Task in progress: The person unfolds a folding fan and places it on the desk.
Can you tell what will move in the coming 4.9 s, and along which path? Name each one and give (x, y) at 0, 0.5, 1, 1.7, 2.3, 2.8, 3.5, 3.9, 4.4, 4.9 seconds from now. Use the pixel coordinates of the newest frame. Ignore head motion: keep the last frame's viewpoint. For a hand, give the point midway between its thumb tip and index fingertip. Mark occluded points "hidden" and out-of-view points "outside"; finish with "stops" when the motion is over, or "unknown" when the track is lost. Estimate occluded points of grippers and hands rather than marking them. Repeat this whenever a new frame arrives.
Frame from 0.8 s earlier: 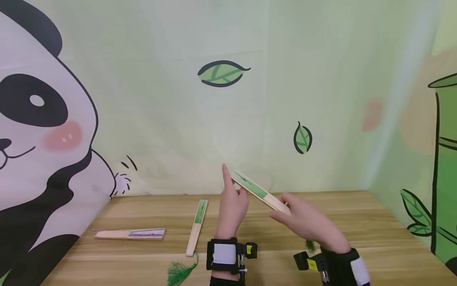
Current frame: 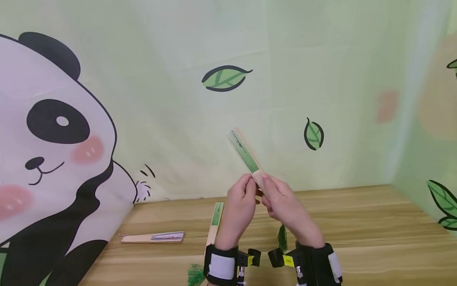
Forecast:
green folding fan with tassel: hidden (238, 172) (238, 172) (245, 168) (248, 167) stops

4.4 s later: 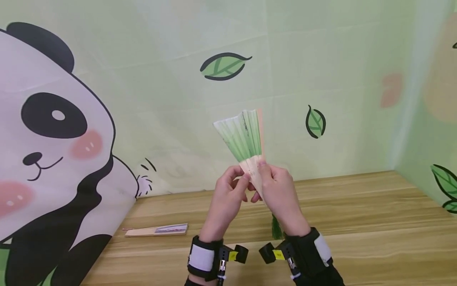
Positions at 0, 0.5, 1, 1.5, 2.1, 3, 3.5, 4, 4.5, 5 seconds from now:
left hand: (246, 170) (245, 170) (244, 171) (243, 170) (242, 170) (241, 170) (241, 170) (238, 169) stops
right hand: (249, 167) (251, 167) (254, 169) (259, 170) (259, 160) (261, 159) (262, 159) (262, 159) (262, 160) (265, 158)

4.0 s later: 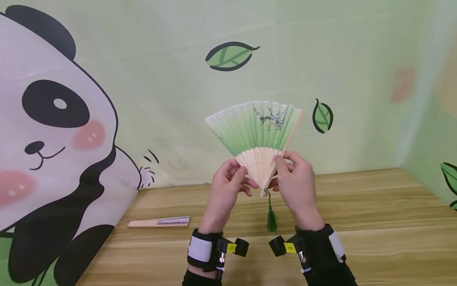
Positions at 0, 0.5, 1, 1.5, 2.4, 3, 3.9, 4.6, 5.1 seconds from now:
green folding fan with tassel: (258, 147) (256, 147) (256, 146) (256, 145) (257, 145) (260, 144) (268, 140) (288, 141) (327, 148)
left hand: (243, 164) (242, 164) (241, 164) (240, 163) (238, 159) (238, 161) (228, 156) (223, 156) (244, 166)
right hand: (268, 154) (268, 155) (271, 153) (275, 155) (278, 157) (284, 156) (295, 153) (318, 151) (354, 155)

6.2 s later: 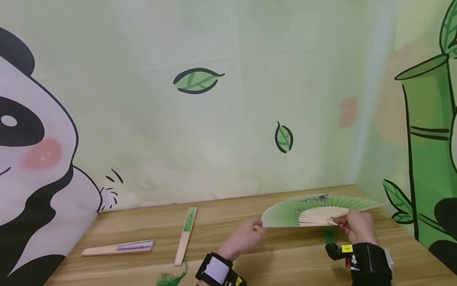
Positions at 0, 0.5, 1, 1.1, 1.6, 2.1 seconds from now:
left hand: (263, 223) (268, 235) (265, 233) (259, 230) (218, 218) (194, 226)
right hand: (333, 209) (336, 217) (350, 209) (346, 202) (311, 182) (269, 188)

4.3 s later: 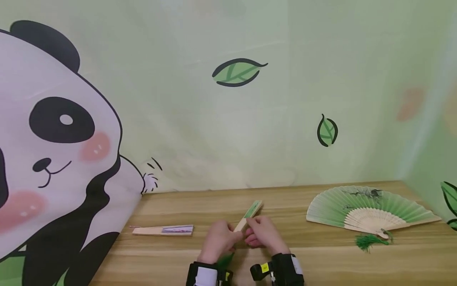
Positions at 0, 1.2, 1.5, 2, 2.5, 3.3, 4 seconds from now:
green folding fan with tassel: (243, 222) (270, 208) (267, 206) (270, 204) (268, 202) (267, 196) (268, 190)
left hand: (236, 230) (266, 216) (263, 212) (263, 212) (262, 211) (258, 209) (254, 201)
right hand: (243, 216) (264, 204) (263, 202) (266, 201) (266, 199) (275, 195) (282, 189)

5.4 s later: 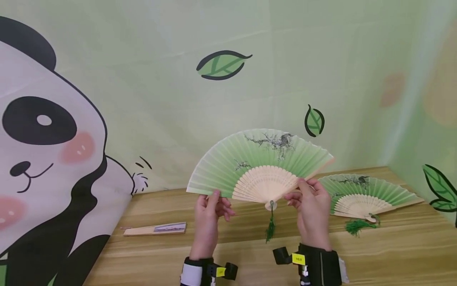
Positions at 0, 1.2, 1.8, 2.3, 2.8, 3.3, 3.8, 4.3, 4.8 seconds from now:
green folding fan with tassel: (264, 168) (270, 166) (278, 165) (279, 172) (270, 192) (263, 203) (264, 210) (263, 214) (263, 215)
left hand: (219, 186) (204, 184) (211, 184) (210, 189) (217, 227) (220, 246) (226, 253) (225, 259) (215, 240)
right hand: (293, 176) (300, 177) (310, 178) (310, 180) (296, 188) (285, 193) (286, 194) (285, 197) (284, 186)

